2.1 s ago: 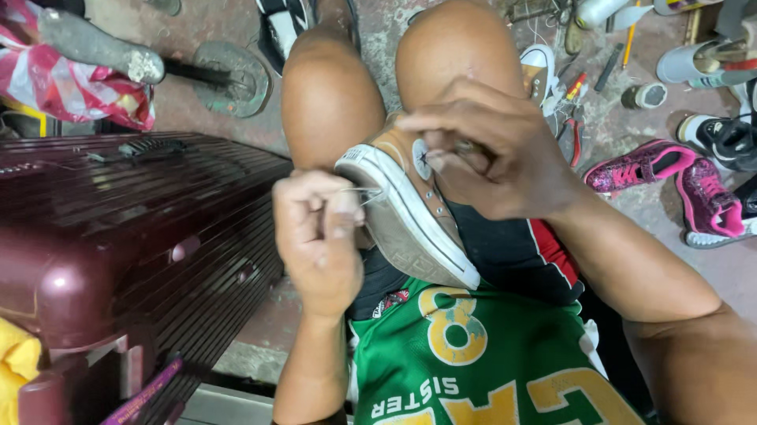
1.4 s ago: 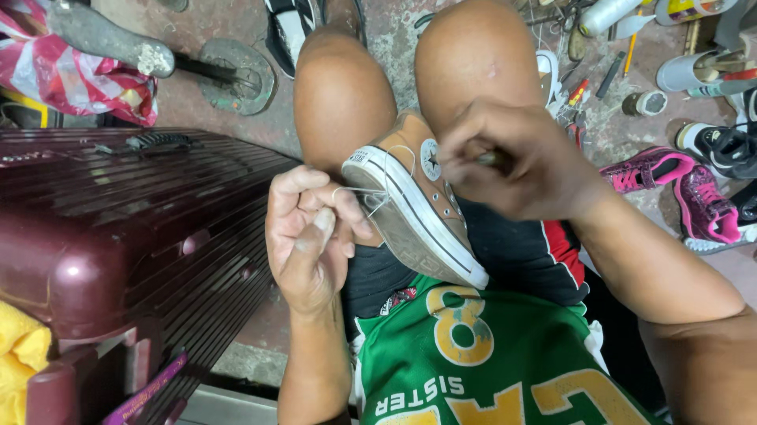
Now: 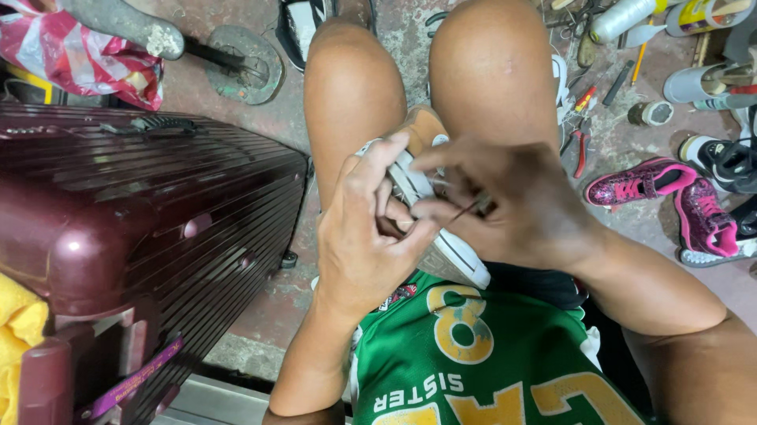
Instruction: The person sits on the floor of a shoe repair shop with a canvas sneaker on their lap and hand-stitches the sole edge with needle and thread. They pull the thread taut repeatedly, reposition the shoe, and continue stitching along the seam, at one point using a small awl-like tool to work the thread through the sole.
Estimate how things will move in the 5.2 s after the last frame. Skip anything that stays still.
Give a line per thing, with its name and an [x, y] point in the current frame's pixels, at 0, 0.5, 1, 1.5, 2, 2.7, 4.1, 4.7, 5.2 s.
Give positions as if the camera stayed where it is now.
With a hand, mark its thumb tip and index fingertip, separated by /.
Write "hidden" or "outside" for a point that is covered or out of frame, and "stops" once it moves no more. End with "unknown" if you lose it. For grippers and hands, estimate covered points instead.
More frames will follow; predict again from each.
tan canvas high-top sneaker: [423, 189] [431, 203] [437, 201] [430, 193] [423, 203] [429, 214] [430, 201] [424, 192] [424, 192]
wooden-handled stitching awl: [478, 203] [527, 210] [512, 199] [497, 189] [484, 180] [458, 187] [452, 175] [463, 179] [530, 152]
white stitching thread: [396, 195] [435, 193] [453, 109] [373, 79] [440, 181] [381, 195] [400, 185] [387, 182] [434, 174]
left hand: [435, 211]/[394, 135] [430, 212]/[394, 143] [450, 214]/[385, 130] [446, 207]/[359, 106] [374, 214]/[338, 169] [392, 202]/[358, 219] [387, 187]/[358, 220] [353, 154]/[341, 189] [358, 195]/[357, 201]
right hand: [428, 211]/[428, 168] [461, 212]/[459, 196] [471, 88]/[493, 77] [527, 138]/[511, 106] [463, 208]/[446, 145] [416, 192]/[410, 149] [446, 176]/[442, 165] [442, 188]/[447, 173] [507, 161]/[516, 171]

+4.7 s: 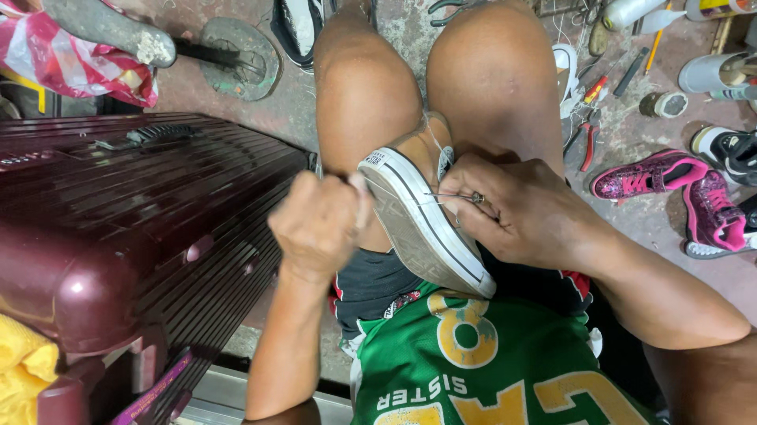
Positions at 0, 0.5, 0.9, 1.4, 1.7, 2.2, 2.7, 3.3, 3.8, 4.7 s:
wooden-handled stitching awl: [468, 197] [539, 179] [529, 158] [468, 137] [550, 149] [490, 211] [459, 204] [435, 175] [472, 176] [455, 172]
white stitching thread: [390, 201] [439, 202] [394, 213] [397, 201] [380, 195] [386, 198] stops
left hand: [355, 170]/[343, 207] [361, 222]/[359, 226] [420, 209]/[361, 227] [386, 200]/[339, 220] [284, 179]/[247, 165] [416, 209]/[378, 151] [412, 209]/[374, 153] [416, 201]/[380, 150] [414, 200]/[381, 149] [401, 202]/[374, 148]
right hand: [446, 206]/[452, 191] [515, 188]/[524, 197] [522, 171]/[506, 184] [453, 147]/[458, 159] [549, 128]/[507, 138] [469, 212]/[441, 185] [474, 215]/[441, 191] [461, 209]/[430, 185] [464, 183]/[447, 183] [429, 187]/[443, 180]

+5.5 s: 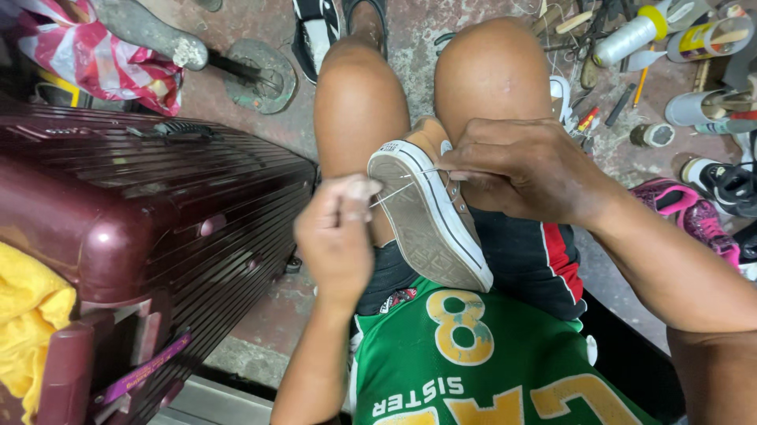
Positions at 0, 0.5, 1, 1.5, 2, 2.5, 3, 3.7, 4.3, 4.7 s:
tan canvas high-top sneaker: [432, 213] [435, 216] [437, 213] [438, 199] [446, 199] [438, 213] stops
wooden-handled stitching awl: [452, 172] [442, 176] [431, 174] [459, 166] [477, 172] [469, 182] [461, 192] [449, 196] [508, 192] [456, 192]
white stitching thread: [392, 194] [403, 188] [409, 181] [408, 176] [461, 169] [432, 176] [407, 182] [401, 181] [413, 181] [403, 180]
left hand: [358, 191]/[371, 186] [393, 193]/[391, 181] [399, 187]/[391, 173] [443, 188]/[396, 153] [461, 192]/[447, 168] [420, 185]/[428, 176] [369, 186]/[362, 160] [374, 180]/[376, 147] [392, 185]/[403, 144] [380, 189]/[385, 142]
right hand: [466, 189]/[444, 162] [461, 187]/[440, 170] [430, 190]/[451, 174] [461, 171]/[509, 158] [481, 180]/[533, 172] [451, 204]/[473, 179] [451, 182]/[451, 170] [447, 189]/[442, 166] [484, 206]/[482, 205] [430, 202]/[426, 167]

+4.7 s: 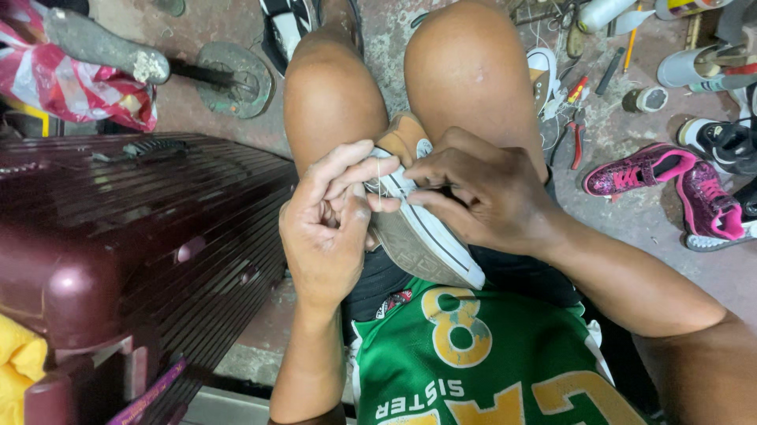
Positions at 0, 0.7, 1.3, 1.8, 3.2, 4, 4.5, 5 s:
tan canvas high-top sneaker: [420, 218] [428, 218] [425, 214] [411, 204] [411, 214] [415, 214] [421, 205] [421, 205]
wooden-handled stitching awl: [438, 189] [468, 149] hidden hidden [438, 170] [436, 176] [479, 177] [440, 164]
white stitching thread: [380, 183] [361, 137] [407, 144] [453, 164] [364, 208] [346, 217] [365, 190] [385, 191]
left hand: [358, 193]/[358, 143] [419, 203]/[407, 127] [418, 205]/[356, 111] [418, 204]/[327, 95] [331, 240]/[340, 239] [286, 245]/[268, 281] [324, 210]/[279, 176] [370, 206]/[355, 192]
right hand: [412, 202]/[402, 166] [441, 168]/[438, 171] [419, 129]/[433, 130] [493, 153]/[476, 129] [400, 219]/[387, 160] [392, 206]/[385, 167] [449, 216]/[442, 110] [444, 167]/[441, 156]

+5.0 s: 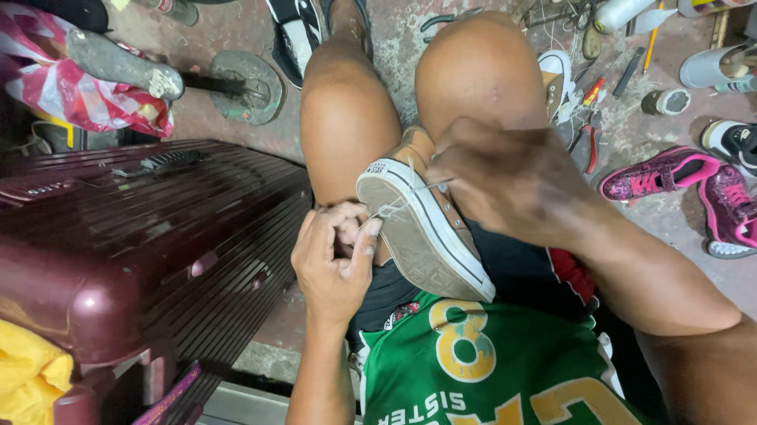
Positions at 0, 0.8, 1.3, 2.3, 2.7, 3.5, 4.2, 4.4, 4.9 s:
wooden-handled stitching awl: [444, 183] [449, 146] [470, 159] [510, 169] [461, 150] [465, 132] [452, 229] [442, 235] [452, 231]
white stitching thread: [390, 208] [385, 205] [380, 209] [394, 203] [362, 209] [368, 199] [311, 196] stops
left hand: [376, 222]/[360, 209] [361, 219]/[352, 218] [334, 228]/[341, 233] [402, 207]/[349, 224] [394, 204]/[333, 223] [330, 199]/[318, 196] [434, 234]/[375, 168] [439, 244]/[376, 180] [448, 243]/[387, 177]
right hand: [449, 186]/[445, 176] [423, 167]/[420, 161] [489, 195]/[484, 199] [463, 184]/[479, 184] [429, 163]/[437, 184] [425, 142]/[435, 162] [466, 228]/[444, 211] [456, 242]/[434, 221] [472, 233]/[441, 216]

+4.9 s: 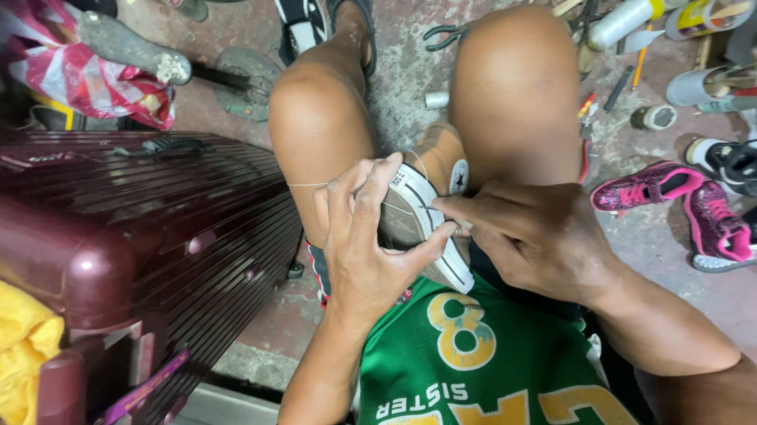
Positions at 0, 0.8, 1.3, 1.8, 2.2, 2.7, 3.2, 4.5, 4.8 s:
tan canvas high-top sneaker: [428, 213] [424, 217] [426, 219] [427, 213] [429, 196] [426, 205] [433, 208] [441, 184] [437, 219]
wooden-handled stitching awl: [453, 217] [437, 175] [458, 165] [479, 154] [494, 146] [452, 173] [450, 173] [474, 173] [480, 195]
white stitching thread: [310, 185] [310, 185] [310, 185] [310, 185] [370, 190] [406, 194] [409, 187] [459, 166] [433, 192]
left hand: [448, 231]/[394, 159] [439, 210]/[395, 140] [438, 210]/[398, 141] [428, 215]/[375, 151] [300, 222]/[306, 235] [375, 193]/[386, 172] [405, 192]/[390, 174] [458, 193]/[449, 167] [416, 192]/[416, 180]
right hand: [473, 221]/[443, 201] [461, 183]/[434, 181] [459, 175]/[446, 168] [455, 168]/[454, 161] [468, 155]/[465, 152] [457, 180]/[452, 171] [463, 194]/[473, 178] [481, 177]/[523, 161] [461, 214]/[457, 181]

